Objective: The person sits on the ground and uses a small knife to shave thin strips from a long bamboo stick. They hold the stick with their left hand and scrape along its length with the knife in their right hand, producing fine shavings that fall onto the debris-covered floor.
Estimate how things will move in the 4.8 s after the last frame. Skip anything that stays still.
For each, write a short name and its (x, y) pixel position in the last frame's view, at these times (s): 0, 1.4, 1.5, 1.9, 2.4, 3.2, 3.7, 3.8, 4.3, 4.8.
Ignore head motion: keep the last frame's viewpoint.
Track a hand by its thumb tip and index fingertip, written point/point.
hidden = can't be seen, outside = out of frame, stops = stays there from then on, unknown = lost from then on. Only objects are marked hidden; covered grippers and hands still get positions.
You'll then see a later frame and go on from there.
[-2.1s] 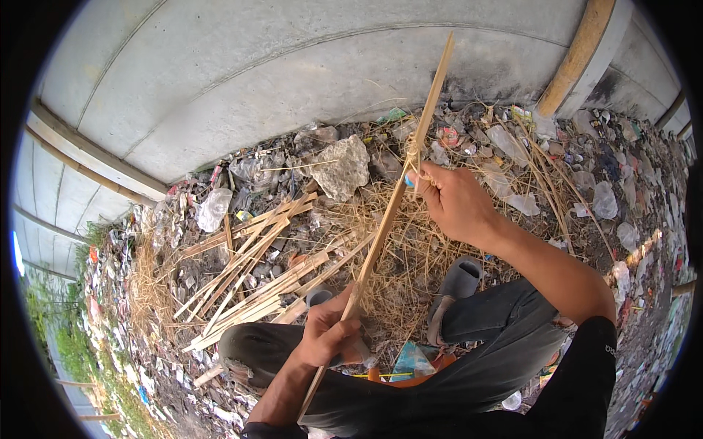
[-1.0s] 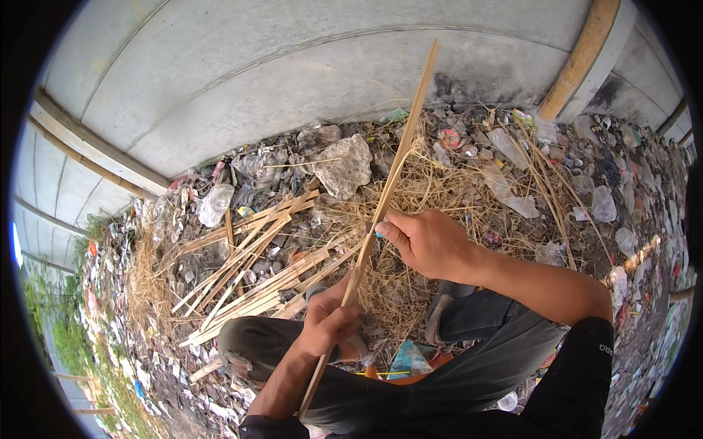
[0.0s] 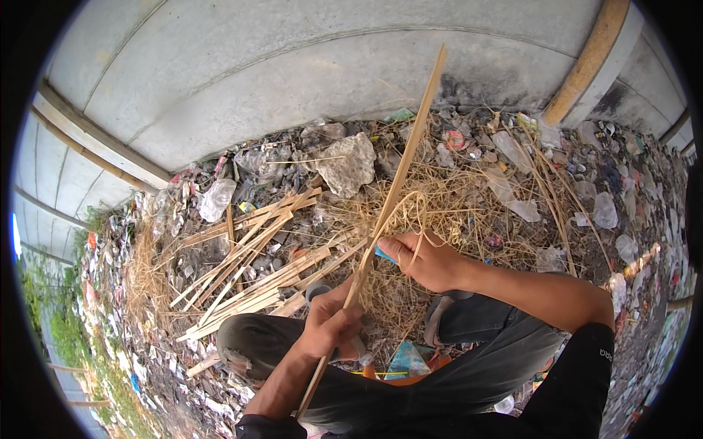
long bamboo strip: (375, 236) (374, 236) (374, 236) (371, 236) (370, 237) (358, 243) (363, 247) (364, 249) (317, 258) (357, 241)
blue utility knife: (386, 255) (376, 259) (374, 264) (391, 270) (392, 270) (470, 134) (382, 272) (378, 278) (408, 287) (395, 227)
left hand: (359, 313)/(364, 271) (361, 307)/(367, 267) (360, 308)/(367, 268) (357, 306)/(367, 272) (354, 301)/(365, 276) (356, 296)/(340, 259) (360, 292)/(348, 257) (358, 293)/(349, 257) (324, 278)/(312, 251) (353, 289)/(358, 257)
right hand: (383, 244)/(395, 259) (376, 256)/(390, 265) (374, 257)/(390, 270) (374, 249)/(385, 278) (372, 248)/(394, 275) (454, 148)/(459, 145) (391, 273)/(386, 267) (392, 277)/(385, 272) (408, 297)/(401, 286) (393, 229)/(409, 235)

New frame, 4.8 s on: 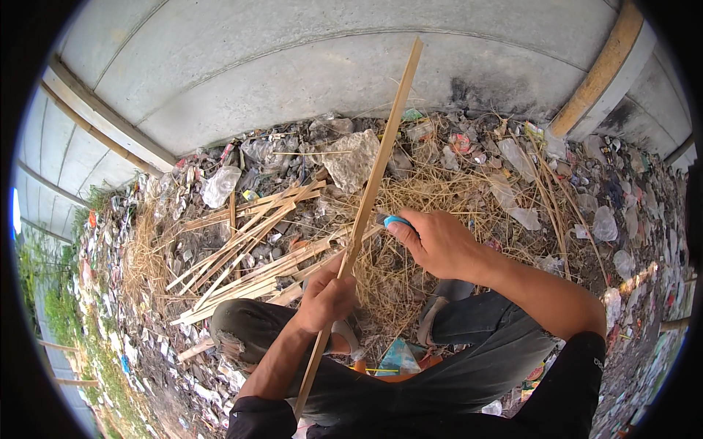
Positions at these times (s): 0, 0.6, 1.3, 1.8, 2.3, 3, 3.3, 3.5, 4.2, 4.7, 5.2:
long bamboo strip: (357, 234) (374, 224) (385, 215) (381, 220) (368, 222) (371, 219) (379, 225) (381, 227) (347, 218) (387, 227) (372, 234)
blue utility knife: (395, 222) (402, 167) (426, 147) (419, 155) (378, 225) (370, 244) (386, 245) (383, 254) (410, 219) (433, 150) (394, 202)
left hand: (350, 281)/(357, 250) (353, 287)/(370, 262) (346, 302)/(369, 271) (347, 299)/(368, 265) (349, 293)/(366, 263) (351, 292)/(362, 273) (363, 290)/(364, 256) (365, 291)/(366, 264) (340, 282)/(343, 244) (363, 297)/(364, 260) (360, 298)/(359, 264)
right hand: (393, 223)/(409, 231) (392, 190)/(403, 199) (425, 152)/(431, 177) (406, 176)/(417, 189) (379, 221)/(392, 232) (369, 238)/(399, 269) (369, 262)/(390, 258) (386, 261)/(382, 255) (396, 244)/(406, 221) (429, 163)/(445, 181) (401, 196)/(415, 206)

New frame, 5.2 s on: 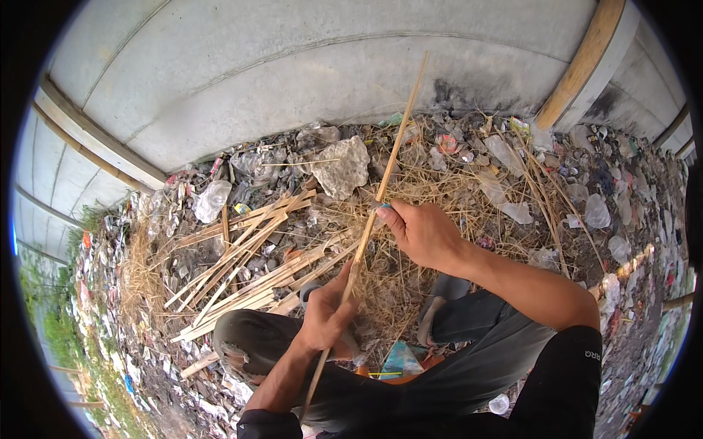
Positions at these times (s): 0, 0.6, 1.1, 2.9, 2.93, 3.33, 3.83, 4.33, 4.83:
long bamboo strip: (364, 239) (371, 232) (363, 230) (376, 240) (375, 240) (368, 236) (365, 234) (356, 225) (358, 225)
blue utility knife: (383, 206) (400, 164) (377, 216) (420, 192) (417, 191) (386, 219) (400, 157) (364, 235) (358, 257)
right hand: (390, 200)/(404, 208) (400, 173)/(413, 192) (372, 232)/(384, 239) (413, 205)/(427, 205) (413, 201)/(427, 205) (389, 210)/(408, 216) (391, 176)/(405, 189) (367, 226)/(386, 233) (358, 252)/(384, 271)

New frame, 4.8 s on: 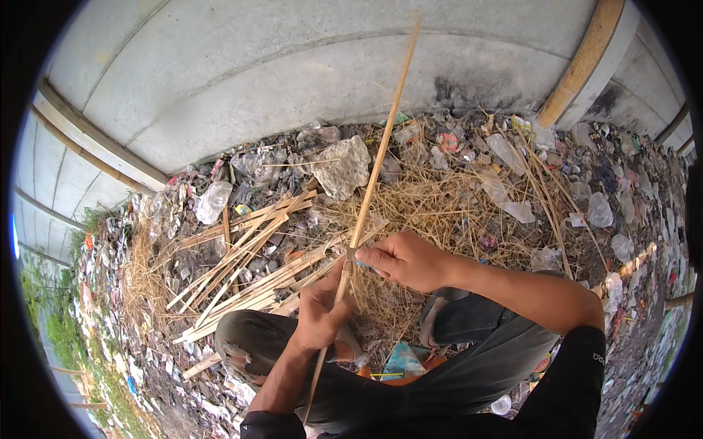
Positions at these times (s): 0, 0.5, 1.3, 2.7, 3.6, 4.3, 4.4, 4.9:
long bamboo strip: (360, 225) (378, 234) (366, 232) (365, 229) (381, 228) (407, 226) (412, 225) (401, 239)
blue utility knife: (359, 258) (382, 254) (389, 192) (399, 218) (396, 221) (468, 168) (475, 163) (441, 171)
left hand: (351, 300)/(349, 261) (364, 302)/(354, 263) (357, 300)/(344, 254) (356, 300)/(344, 256) (364, 307)/(354, 262) (370, 324)/(374, 280) (372, 327)/(377, 283) (374, 319)/(392, 291)
right hand: (360, 253)/(386, 272) (366, 266)/(392, 262) (389, 206)/(408, 212) (378, 230)/(399, 248) (368, 243)/(384, 237) (448, 129)/(448, 159) (457, 123)/(455, 154) (409, 187)/(434, 182)

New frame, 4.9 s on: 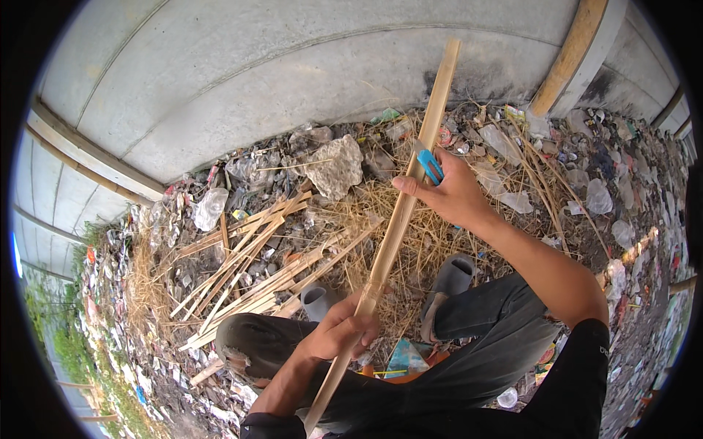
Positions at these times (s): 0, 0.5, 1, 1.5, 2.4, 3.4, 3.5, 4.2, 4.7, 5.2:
long bamboo strip: (392, 237) (372, 234) (369, 221) (375, 233) (377, 235) (359, 225) (360, 224) (363, 223) (362, 221) (355, 222)
blue utility knife: (429, 166) (385, 236) (416, 168) (415, 150) (415, 153) (382, 194) (377, 220) (385, 184) (376, 220) (359, 265)
left hand: (369, 318)/(387, 289) (357, 290)/(376, 289) (354, 293)/(367, 298) (362, 296)/(369, 298) (362, 305)/(367, 307) (349, 296)/(358, 300) (349, 296)/(358, 300) (350, 294)/(359, 297) (351, 292)/(360, 297) (346, 289)/(358, 292)
right hand: (396, 184)/(423, 177) (363, 264)/(386, 229) (408, 172)/(431, 192) (411, 153)/(435, 174) (417, 149)/(437, 180) (376, 221)/(395, 233) (369, 233)/(387, 240) (375, 216)/(396, 226) (371, 236)/(388, 243) (356, 273)/(375, 277)

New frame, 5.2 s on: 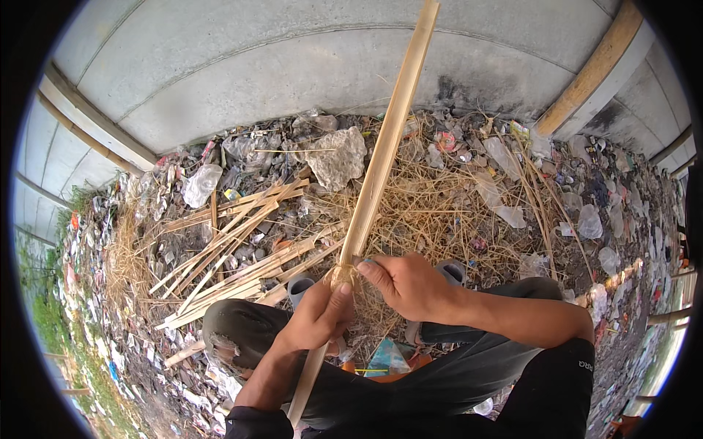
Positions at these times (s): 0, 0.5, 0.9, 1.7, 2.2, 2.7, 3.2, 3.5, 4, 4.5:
long bamboo strip: (364, 217) (375, 232) (366, 232) (364, 222) (362, 221) (369, 213) (378, 224) (368, 225) (362, 226) (389, 246)
blue utility knife: (364, 261) (382, 257) (400, 228) (391, 212) (390, 212) (365, 268) (387, 249) (383, 269) (379, 273) (459, 141)
left hand: (348, 285)/(358, 289) (359, 289)/(357, 285) (357, 290)/(360, 283) (350, 292)/(357, 290) (350, 287)/(359, 287) (350, 288)/(358, 289) (364, 291)/(367, 280) (353, 289)/(355, 285) (352, 285)/(359, 279) (358, 307)/(367, 310)
right hand: (362, 270)/(377, 275) (364, 272)/(396, 275) (387, 240)/(406, 241) (386, 215)/(402, 226) (376, 234)/(394, 240) (362, 274)/(382, 287) (369, 271)/(400, 273) (370, 290)/(388, 276) (369, 283)/(386, 280) (442, 152)/(441, 164)

